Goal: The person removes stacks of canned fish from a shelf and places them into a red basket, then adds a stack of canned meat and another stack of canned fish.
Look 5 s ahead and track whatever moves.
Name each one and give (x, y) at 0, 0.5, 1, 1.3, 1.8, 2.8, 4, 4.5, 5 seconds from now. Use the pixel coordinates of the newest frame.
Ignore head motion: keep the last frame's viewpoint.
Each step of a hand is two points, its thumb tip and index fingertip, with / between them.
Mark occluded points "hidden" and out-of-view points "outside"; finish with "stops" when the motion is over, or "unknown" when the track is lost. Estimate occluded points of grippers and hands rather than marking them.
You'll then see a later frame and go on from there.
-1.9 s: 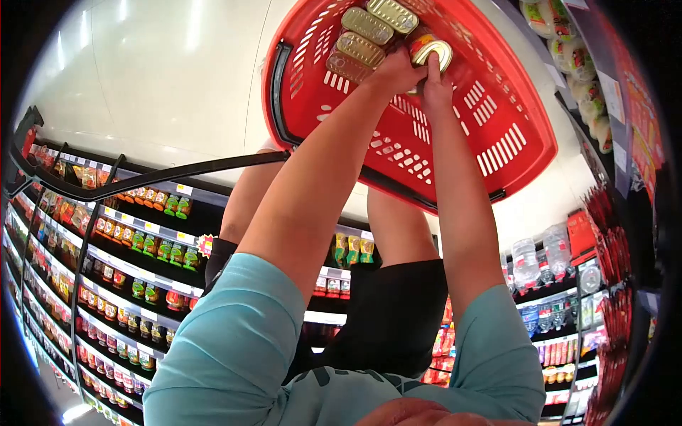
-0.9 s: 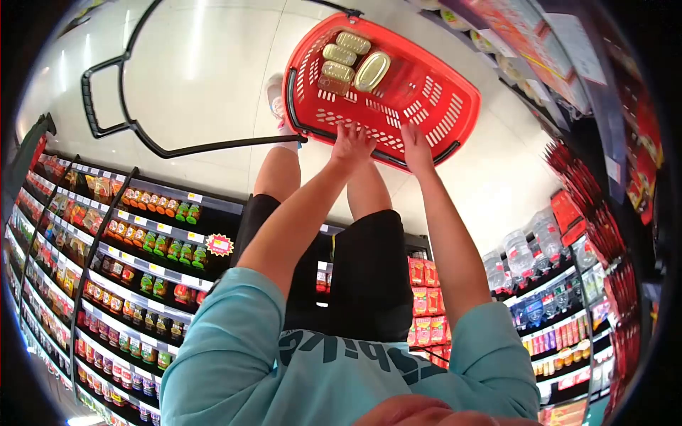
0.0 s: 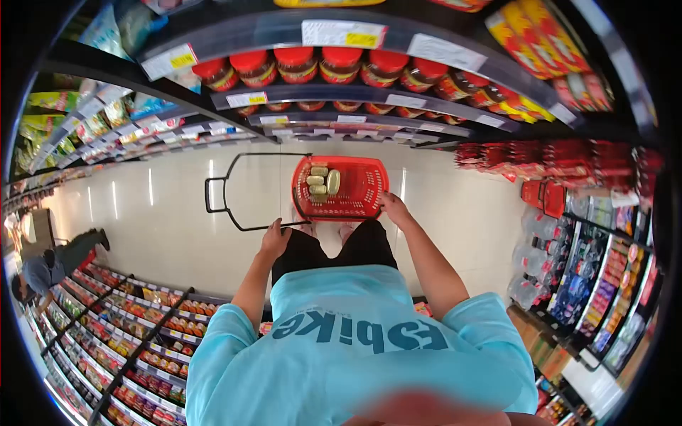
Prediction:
stack of red-and-yellow fish cans: (535, 38) (535, 38) (535, 38) (532, 34) (528, 33) (524, 32) (526, 33) (526, 65) (522, 104)
left hand: (290, 230)/(279, 219) (314, 198)/(307, 181) (529, 24)/(507, 6) (548, 17)/(516, 0) outside outside outside unknown
right hand: (381, 192)/(379, 195) (585, 109)/(592, 104) (590, 56)/(564, 46) (581, 47)/(557, 39) (588, 53)/(554, 36) (587, 55)/(553, 38) (587, 54)/(551, 43) unknown

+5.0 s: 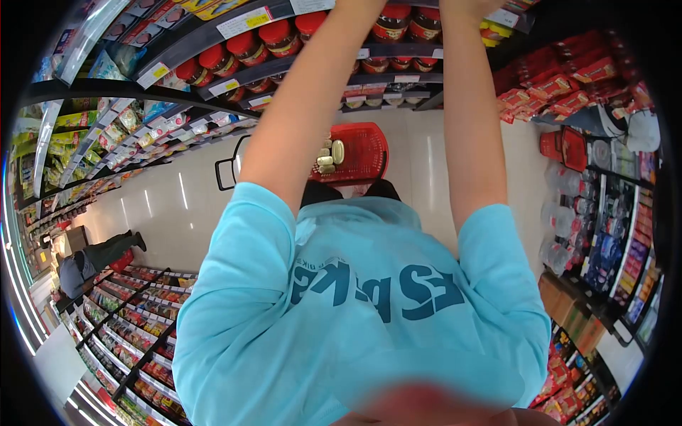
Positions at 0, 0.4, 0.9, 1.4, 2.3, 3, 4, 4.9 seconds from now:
stack of red-and-yellow fish cans: (399, 5) (395, 39) (337, 116) (332, 146) (327, 157) (305, 174) (345, 124) (343, 115)

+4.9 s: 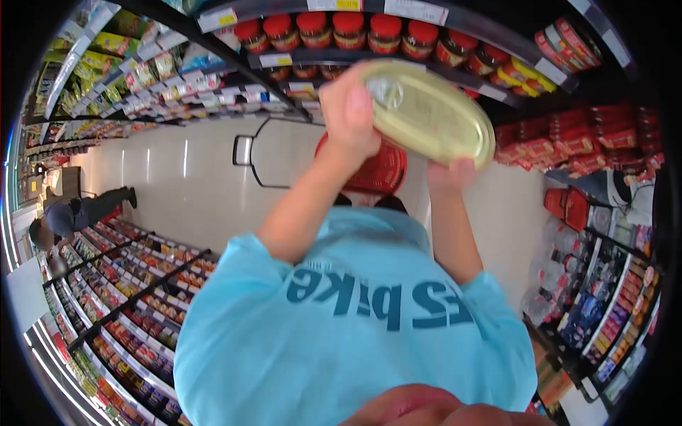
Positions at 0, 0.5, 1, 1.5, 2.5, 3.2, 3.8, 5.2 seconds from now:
stack of red-and-yellow fish cans: (424, 115) (405, 113) (395, 159) (396, 144) (361, 164) (372, 167) (372, 163) (368, 160)
left hand: (380, 84)/(379, 63) (355, 76)/(376, 80) (401, 123)/(398, 119) (390, 119)/(374, 100) (359, 161)/(352, 157) (376, 171)/(363, 162) (372, 168)/(363, 161) (348, 173)/(347, 173)
right hand: (452, 122)/(457, 102) (448, 127)/(433, 99) (418, 154)/(388, 140) (419, 141)/(394, 131) (363, 160)/(360, 162) (375, 158)/(371, 162) (370, 157)/(371, 160) (371, 163)/(373, 171)

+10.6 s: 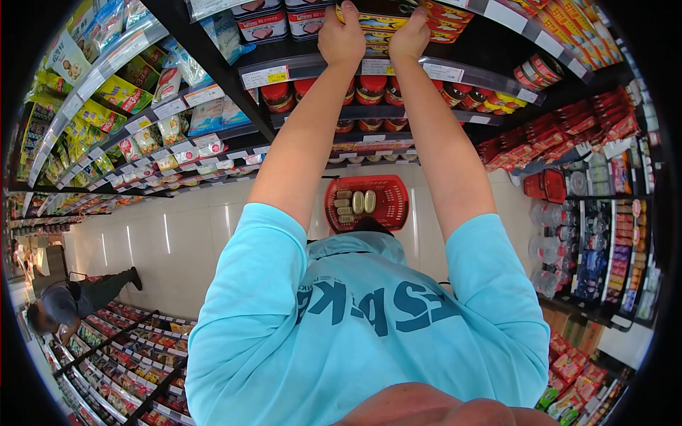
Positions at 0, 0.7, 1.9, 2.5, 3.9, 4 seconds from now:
stack of yellow fish cans: (377, 26) (377, 26) (376, 26) (376, 30) (442, 160) (439, 164)
left hand: (346, 2)/(343, 10) (345, 2)/(343, 10) (346, 3)/(343, 9) (345, 8)/(333, 4) (384, 251)/(372, 79) (379, 261)/(366, 81)
right hand: (422, 9)/(410, 12) (420, 8)/(410, 12) (420, 8)/(412, 9) (422, 13)/(411, 13) (540, 181)/(482, 81) (540, 182)/(480, 82)

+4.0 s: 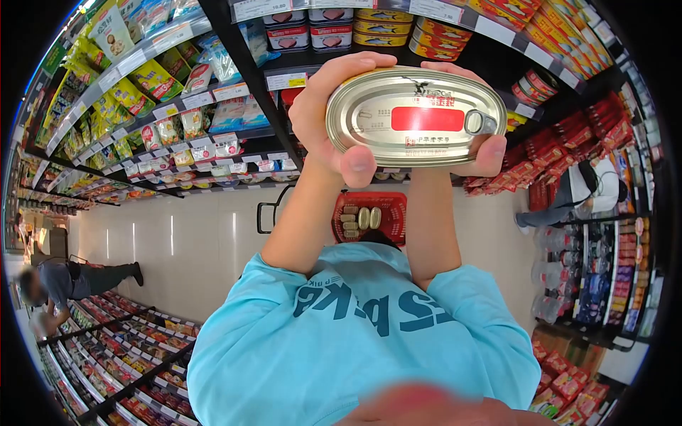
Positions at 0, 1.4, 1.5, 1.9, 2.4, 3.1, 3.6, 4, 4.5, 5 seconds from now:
stack of yellow fish cans: (415, 117) (365, 139) (364, 137) (373, 131) (376, 135) (371, 143) (362, 115) (352, 116) (348, 127) (340, 131)
left hand: (364, 162)/(361, 60) (313, 186)/(308, 83) (310, 184)/(308, 81) (319, 185)/(321, 78) (292, 184)/(329, 84) (285, 182)/(323, 90) (271, 134)/(306, 79) (285, 88)/(317, 83) (283, 95)/(308, 90) (303, 103)/(332, 99)
right hand: (508, 140)/(451, 68) (477, 142)/(402, 66) (474, 140)/(401, 66) (478, 137)/(408, 66) (478, 151)/(411, 78) (467, 148)/(406, 83) (451, 120)/(413, 80) (429, 97)/(385, 82) (425, 100)/(390, 97) (427, 100)/(390, 96)

